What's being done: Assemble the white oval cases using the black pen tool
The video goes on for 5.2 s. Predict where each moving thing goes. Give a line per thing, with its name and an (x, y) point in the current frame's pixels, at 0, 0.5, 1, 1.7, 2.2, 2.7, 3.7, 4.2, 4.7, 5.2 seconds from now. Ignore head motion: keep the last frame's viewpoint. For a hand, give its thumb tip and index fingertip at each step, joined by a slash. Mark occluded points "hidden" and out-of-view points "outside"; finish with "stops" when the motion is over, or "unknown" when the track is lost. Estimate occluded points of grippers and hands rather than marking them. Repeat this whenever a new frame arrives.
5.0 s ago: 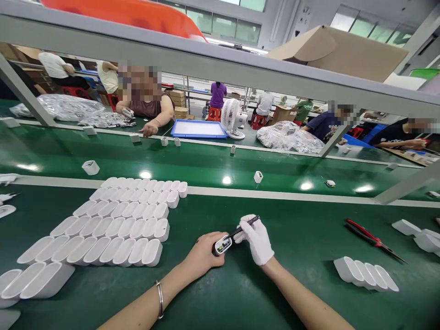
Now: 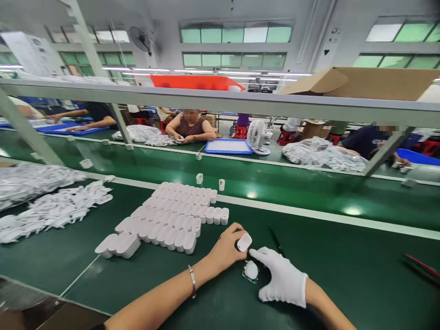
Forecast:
white oval case: (244, 242) (244, 239) (245, 249) (247, 248) (247, 248) (244, 245) (247, 255) (246, 259) (247, 260) (248, 262)
white insert with circuit board: (251, 270) (261, 253) (259, 251) (256, 249) (254, 250) (252, 252) (247, 256) (246, 260) (247, 261) (248, 263)
left hand: (246, 253)/(250, 245) (237, 247)/(244, 221) (241, 258)/(254, 233) (240, 257)/(256, 233) (240, 256)/(257, 238) (244, 257)/(253, 239) (240, 267)/(258, 252) (248, 272)/(260, 256) (246, 270)/(259, 259) (245, 270)/(257, 263)
right hand: (264, 289)/(249, 254) (265, 260)/(265, 251) (265, 260)/(263, 250) (264, 257)/(257, 248) (263, 256)/(252, 252) (250, 270)/(242, 243) (269, 241)/(269, 243) (261, 242)/(261, 246) (262, 243)/(262, 248) (259, 244)/(261, 250)

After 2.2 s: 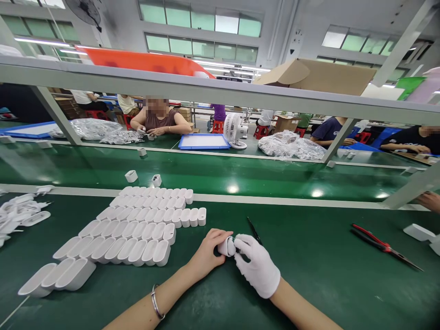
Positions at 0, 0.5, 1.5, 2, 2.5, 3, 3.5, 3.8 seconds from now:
black pen-like tweezers: (254, 229) (254, 229) (253, 237) (248, 238) (247, 240) (248, 240) (267, 233) (256, 230)
white oval case: (225, 246) (222, 243) (226, 253) (225, 256) (226, 257) (227, 259) (225, 256) (225, 251)
white insert with circuit board: (232, 247) (230, 249) (226, 254) (225, 257) (226, 258) (227, 260) (225, 257) (225, 252)
left hand: (219, 255)/(235, 233) (223, 255)/(231, 235) (219, 267)/(236, 247) (228, 269)/(238, 251) (226, 268)/(238, 254) (224, 268)/(236, 258) (225, 265)/(234, 256) (226, 262)/(233, 246)
right hand: (241, 251)/(230, 249) (229, 267)/(219, 242) (245, 236)/(246, 236) (238, 238)/(239, 241) (239, 239)/(240, 243) (237, 240)/(239, 245) (258, 228)/(256, 233) (253, 237)/(257, 228)

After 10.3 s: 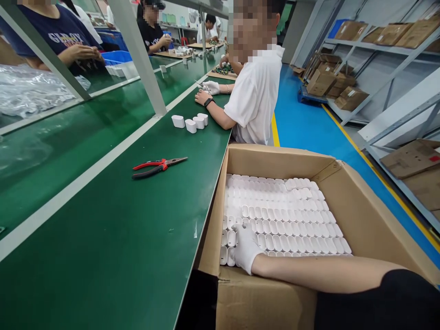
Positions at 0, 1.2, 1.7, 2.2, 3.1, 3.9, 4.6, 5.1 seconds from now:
white insert with circuit board: hidden outside outside outside (76, 282) outside outside outside

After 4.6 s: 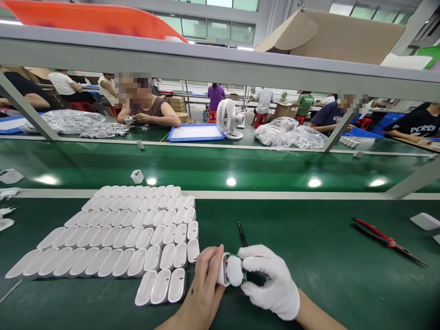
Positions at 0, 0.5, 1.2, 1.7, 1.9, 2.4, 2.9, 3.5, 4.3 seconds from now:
black pen-like tweezers: (242, 235) (242, 235) (244, 238) (252, 249) (258, 254) (251, 259) (270, 250) (251, 261) hidden
white oval case: (223, 270) (224, 271) (221, 279) (220, 276) (221, 278) (223, 282) (222, 277) (226, 279) (223, 261)
white insert with circuit board: (235, 270) (229, 271) (221, 279) (225, 277) (225, 278) (228, 281) (224, 277) (227, 279) (229, 251)
left hand: (215, 275)/(224, 250) (215, 275)/(226, 252) (225, 284)/(231, 263) (224, 275)/(230, 251) (224, 276)/(224, 245) (223, 283)/(223, 247) (222, 273)/(215, 238) (226, 278)/(218, 240) (218, 268)/(209, 233)
right hand: (250, 279)/(242, 268) (241, 276)/(231, 270) (247, 252)/(247, 253) (249, 250)/(247, 236) (245, 258)/(246, 258) (234, 260)/(238, 267) (256, 243)/(255, 255) (233, 259)/(238, 269) (221, 270)/(218, 259)

